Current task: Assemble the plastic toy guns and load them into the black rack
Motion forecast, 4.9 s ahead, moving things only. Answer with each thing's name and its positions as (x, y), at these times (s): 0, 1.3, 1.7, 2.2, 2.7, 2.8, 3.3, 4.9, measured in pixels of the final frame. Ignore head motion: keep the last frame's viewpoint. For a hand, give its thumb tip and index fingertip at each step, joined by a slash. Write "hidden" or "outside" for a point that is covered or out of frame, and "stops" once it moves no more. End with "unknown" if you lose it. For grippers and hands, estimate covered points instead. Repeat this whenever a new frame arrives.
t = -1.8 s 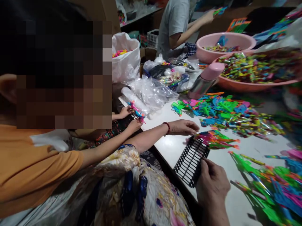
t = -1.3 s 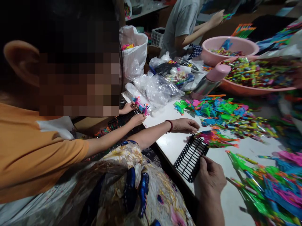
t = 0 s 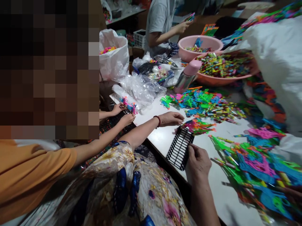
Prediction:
black plastic rack: (180, 148) (190, 151) (189, 152) (189, 152) (189, 151) (189, 151) (188, 152) (189, 149)
right hand: (191, 148)/(189, 145) (196, 149)/(193, 145) (195, 149)/(192, 146) (195, 149)/(192, 146) (195, 149)/(192, 145) (195, 149)/(192, 145) (195, 149)/(192, 146) (266, 177)/(262, 173)

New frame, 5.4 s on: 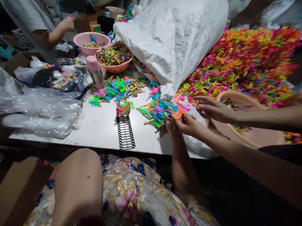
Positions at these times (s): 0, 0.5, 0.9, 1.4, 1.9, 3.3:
blue toy gun: hidden hidden (134, 119) (122, 118) (118, 115) (121, 112)

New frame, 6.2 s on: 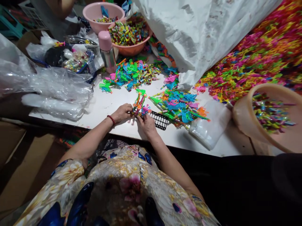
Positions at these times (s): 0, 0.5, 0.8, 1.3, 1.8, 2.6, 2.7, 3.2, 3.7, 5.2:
black plastic rack: (154, 118) (154, 118) (149, 118) (140, 119) (141, 120) (142, 118) (142, 118) (144, 121) (144, 121) (143, 118)
blue toy gun: (145, 110) (138, 110) hidden hidden hidden hidden hidden hidden hidden hidden
pink and blue toy gun: hidden hidden hidden hidden hidden (159, 98) (158, 98) (153, 103) (149, 107) (135, 102)
right hand: (138, 116)/(138, 116) (137, 117)/(135, 115) (132, 117)/(131, 116) (173, 112)/(174, 115) (165, 103)/(163, 101) (155, 104)/(170, 92) (155, 105)/(168, 92) (156, 112)/(152, 108) (150, 117)/(147, 112) (136, 105)/(134, 104)

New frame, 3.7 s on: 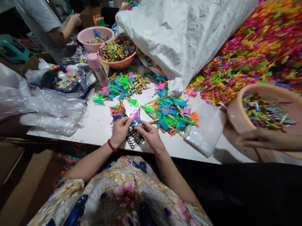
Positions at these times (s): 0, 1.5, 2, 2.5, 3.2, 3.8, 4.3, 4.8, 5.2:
black plastic rack: (132, 134) (128, 130) (128, 131) (128, 132) (137, 130) (140, 130) (138, 128) (140, 127) (137, 128)
pink and blue toy gun: (136, 119) (126, 113) (126, 113) (125, 114) hidden hidden hidden hidden hidden
teal and green toy gun: hidden hidden hidden hidden (165, 123) (134, 119) (130, 116) hidden hidden
left hand: (134, 118)/(134, 121) (122, 111)/(128, 100) (120, 114)/(128, 101) (125, 115)/(130, 103) (130, 113)/(135, 103) (129, 114)/(136, 105) (129, 114)/(136, 105) (131, 115)/(137, 105) (132, 117)/(137, 103)
right hand: (137, 128)/(135, 123) (127, 116)/(126, 115) (128, 116)/(126, 115) (127, 116)/(125, 115) (160, 132)/(161, 130) (127, 124)/(125, 123) (125, 123)/(124, 120) (124, 122)/(124, 119) (141, 119)/(139, 118)

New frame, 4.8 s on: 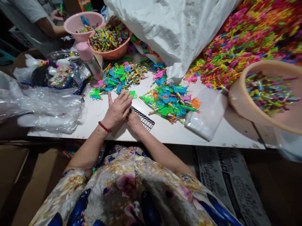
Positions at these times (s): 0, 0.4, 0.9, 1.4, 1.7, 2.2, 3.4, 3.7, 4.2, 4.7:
black plastic rack: (141, 118) (136, 119) (132, 124) (133, 125) (132, 126) (133, 126) (130, 124) (135, 123) (138, 123) (141, 122)
green toy gun: (147, 99) (147, 99) (142, 97) (139, 107) (134, 109) (130, 110) (126, 109) (129, 108) hidden hidden
blue and orange toy gun: hidden hidden hidden hidden hidden hidden hidden hidden (155, 105) (133, 114)
left hand: (130, 107)/(135, 96) (131, 108)/(135, 94) (129, 108)/(134, 99) (127, 106)/(134, 96) (127, 106)/(134, 96) (128, 107)/(134, 96) (124, 109)/(133, 101) (127, 109)/(135, 98) (129, 109)/(138, 99) (132, 105)/(137, 99)
right hand: (124, 115)/(123, 112) (141, 111)/(139, 110) (146, 105)/(144, 108) (133, 111)/(133, 110) (132, 112)/(129, 109) (132, 112)/(130, 112) (136, 111)/(134, 108) (171, 106)/(170, 106) (156, 106)/(154, 105) (128, 119)/(126, 118)

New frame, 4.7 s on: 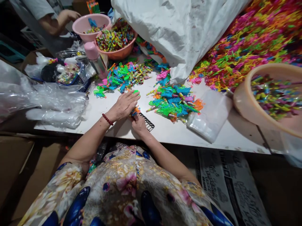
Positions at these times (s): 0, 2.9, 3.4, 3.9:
black plastic rack: (143, 121) (127, 108) stops
left hand: (135, 102)/(140, 97) (110, 119)/(103, 113) stops

